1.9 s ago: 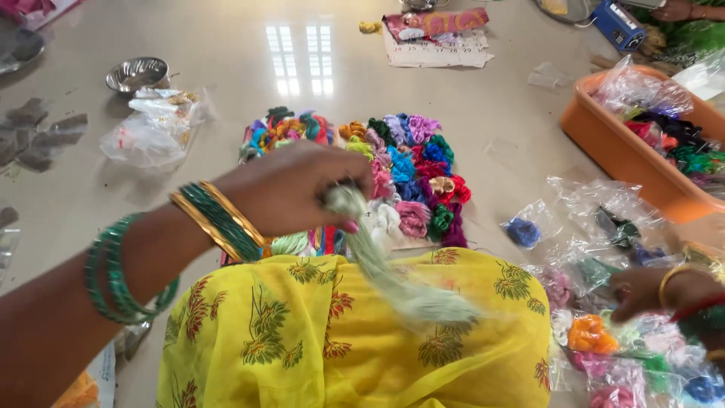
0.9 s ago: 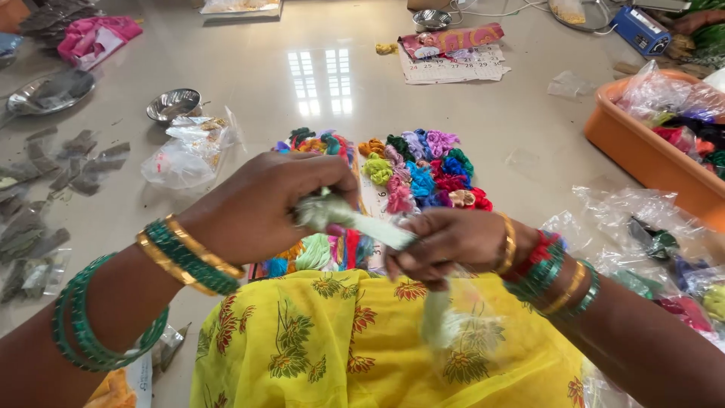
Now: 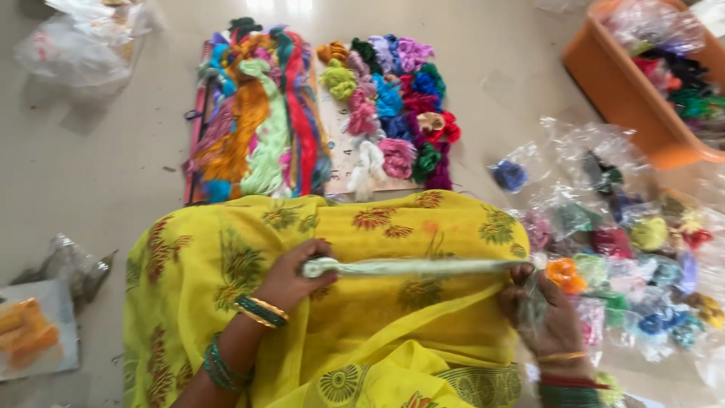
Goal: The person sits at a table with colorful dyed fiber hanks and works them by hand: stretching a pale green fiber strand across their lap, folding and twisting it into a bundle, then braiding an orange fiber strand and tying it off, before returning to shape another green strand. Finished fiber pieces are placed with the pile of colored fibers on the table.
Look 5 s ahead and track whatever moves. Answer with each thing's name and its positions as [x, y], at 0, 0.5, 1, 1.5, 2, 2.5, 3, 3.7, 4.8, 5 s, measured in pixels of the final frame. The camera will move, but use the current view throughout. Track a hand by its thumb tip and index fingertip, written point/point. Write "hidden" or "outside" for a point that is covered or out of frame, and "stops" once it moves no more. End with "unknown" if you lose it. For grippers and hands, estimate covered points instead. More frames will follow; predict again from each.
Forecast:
pale green fiber hank: [413, 267] [413, 278] [386, 273] [433, 274] [415, 255] [405, 259] [412, 258] [404, 260] [396, 283] [388, 280]
left hand: [335, 278]/[329, 260] [363, 286]/[365, 262] [332, 277]/[327, 258] [354, 285]/[354, 272] [339, 273]/[334, 258] [316, 271]/[317, 255] [324, 267]/[329, 255] [327, 270]/[326, 256] [477, 259]/[472, 270] [456, 238]/[460, 243]
right hand: [553, 272]/[539, 266] [464, 284]/[474, 231] [450, 299]/[443, 312] [542, 276]/[534, 277] [565, 251]/[578, 242] [365, 274]/[358, 260] [521, 262]/[525, 278] [499, 273]/[499, 250] [503, 290]/[499, 275] [476, 311]/[471, 288]

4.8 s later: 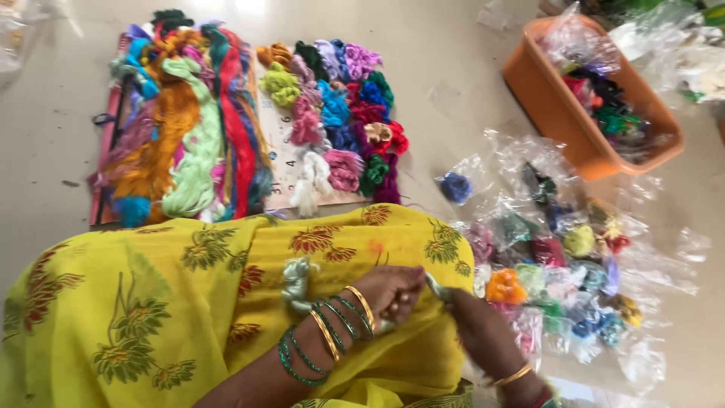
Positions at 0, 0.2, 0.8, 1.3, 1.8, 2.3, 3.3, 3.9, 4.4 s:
pale green fiber hank: [340, 311] [331, 307] [356, 328] [359, 289] [363, 288] [359, 285] [362, 289] [369, 285] [360, 304]
left hand: [423, 281]/[418, 294] [401, 260]/[406, 266] [382, 287]/[385, 295] [370, 281]/[377, 291] [372, 284]/[376, 296] [368, 296]/[373, 302] [370, 298]/[367, 267] [376, 312]/[374, 281] [377, 319]/[375, 273]
right hand: [450, 312]/[445, 296] [423, 335]/[418, 311] [378, 270]/[376, 263] [398, 292]/[383, 278] [377, 307]/[376, 284] [384, 314]/[378, 299] [389, 313]/[382, 297] [378, 317]/[364, 297] [377, 319]/[362, 296]

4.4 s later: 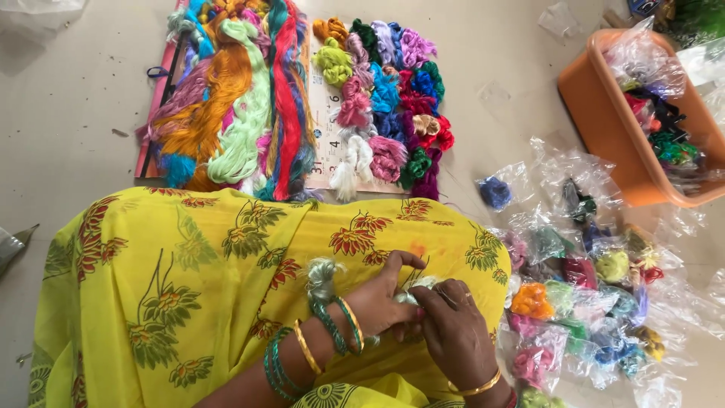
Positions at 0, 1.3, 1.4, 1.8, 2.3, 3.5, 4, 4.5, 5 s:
pale green fiber hank: [406, 297] [396, 281] [398, 281] [400, 277] [393, 276] [404, 273] [405, 267] [403, 279] [410, 276]
left hand: [420, 315]/[421, 268] [404, 278]/[404, 282] [404, 278]/[406, 279] [403, 274]/[404, 277] [402, 270]/[401, 273] [406, 272]/[411, 270] [409, 273]/[413, 269] [412, 287]/[408, 258] [400, 279]/[396, 274]
right hand: [424, 315]/[413, 290] [413, 288]/[410, 271] [415, 290]/[411, 272] [413, 288]/[412, 272] [413, 280]/[411, 269] [413, 288]/[417, 273] [413, 280]/[420, 273] [449, 284]/[452, 279] [448, 285]/[453, 285]

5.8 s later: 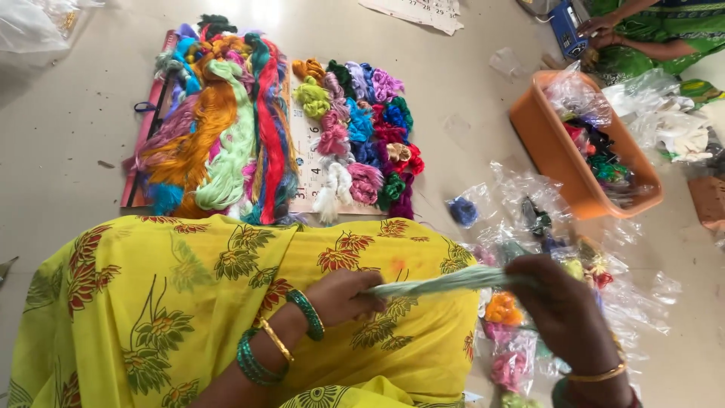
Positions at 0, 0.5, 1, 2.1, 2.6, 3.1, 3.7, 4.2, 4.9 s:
pale green fiber hank: [442, 283] [374, 291] [394, 296] [393, 298] [381, 300] [387, 285] [413, 291] [411, 304] [339, 263]
left hand: [382, 312]/[384, 294] [374, 262]/[377, 259] [401, 335]/[399, 336] [395, 308]/[395, 286] [375, 282]/[379, 290] [386, 278]/[395, 276] [382, 303]/[376, 278] [400, 322]/[401, 304] [310, 234]/[316, 233]
right hand: [507, 296]/[503, 270] [431, 339]/[415, 319] [402, 300]/[389, 277] [410, 317]/[400, 295] [396, 307]/[399, 288] [387, 305]/[398, 284] [436, 299]/[433, 277] [411, 314]/[405, 297] [334, 278]/[345, 258]

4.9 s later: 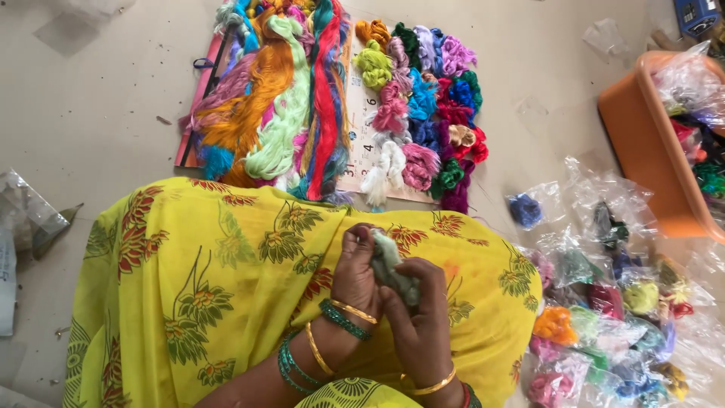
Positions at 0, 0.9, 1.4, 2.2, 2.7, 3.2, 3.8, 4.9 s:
pale green fiber hank: [392, 267] [372, 95] [381, 109] stops
long orange fiber hank: [258, 91] [258, 91] [258, 91] [285, 78] [259, 64] [399, 141] [435, 256] [455, 279]
right hand: [388, 288]/[403, 268] [352, 128]/[368, 100] [454, 235]/[460, 210] [494, 297]/[500, 280] [494, 280]/[505, 257] [454, 268]/[488, 220] [635, 310]/[621, 285] [588, 331]/[573, 316]

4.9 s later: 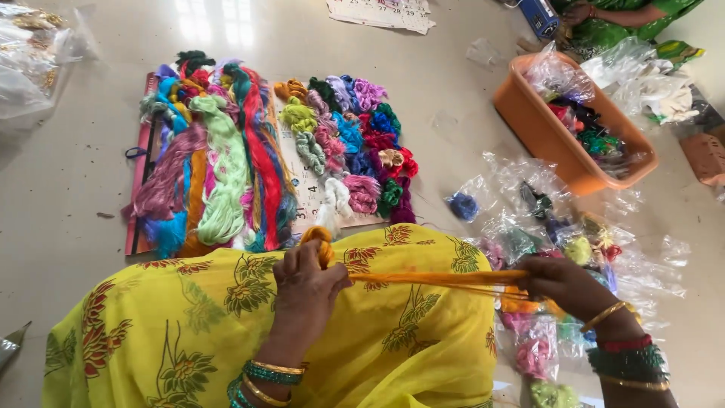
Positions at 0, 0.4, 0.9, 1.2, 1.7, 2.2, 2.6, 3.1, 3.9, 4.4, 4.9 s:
long orange fiber hank: [408, 278] [401, 286] [422, 282] [416, 285] [406, 277] [428, 285] [404, 277] [384, 286] [405, 282] [371, 274] [398, 279]
left hand: [350, 285]/[344, 276] [372, 294]/[367, 286] [342, 292]/[346, 280] [358, 288]/[356, 276] [339, 279]/[332, 268] [345, 290]/[346, 280] [340, 281]/[337, 278] [345, 289]/[344, 283] [340, 287]/[340, 273] [328, 287]/[329, 276] [329, 282]/[329, 276]
right hand: [524, 287]/[510, 278] [402, 304]/[406, 253] [529, 285]/[518, 269] [439, 299]/[438, 253] [509, 285]/[496, 270] [379, 292]/[372, 251] [497, 280]/[489, 265] [399, 293]/[395, 256] [508, 325]/[505, 295] [390, 287]/[369, 271] [523, 312]/[520, 290]

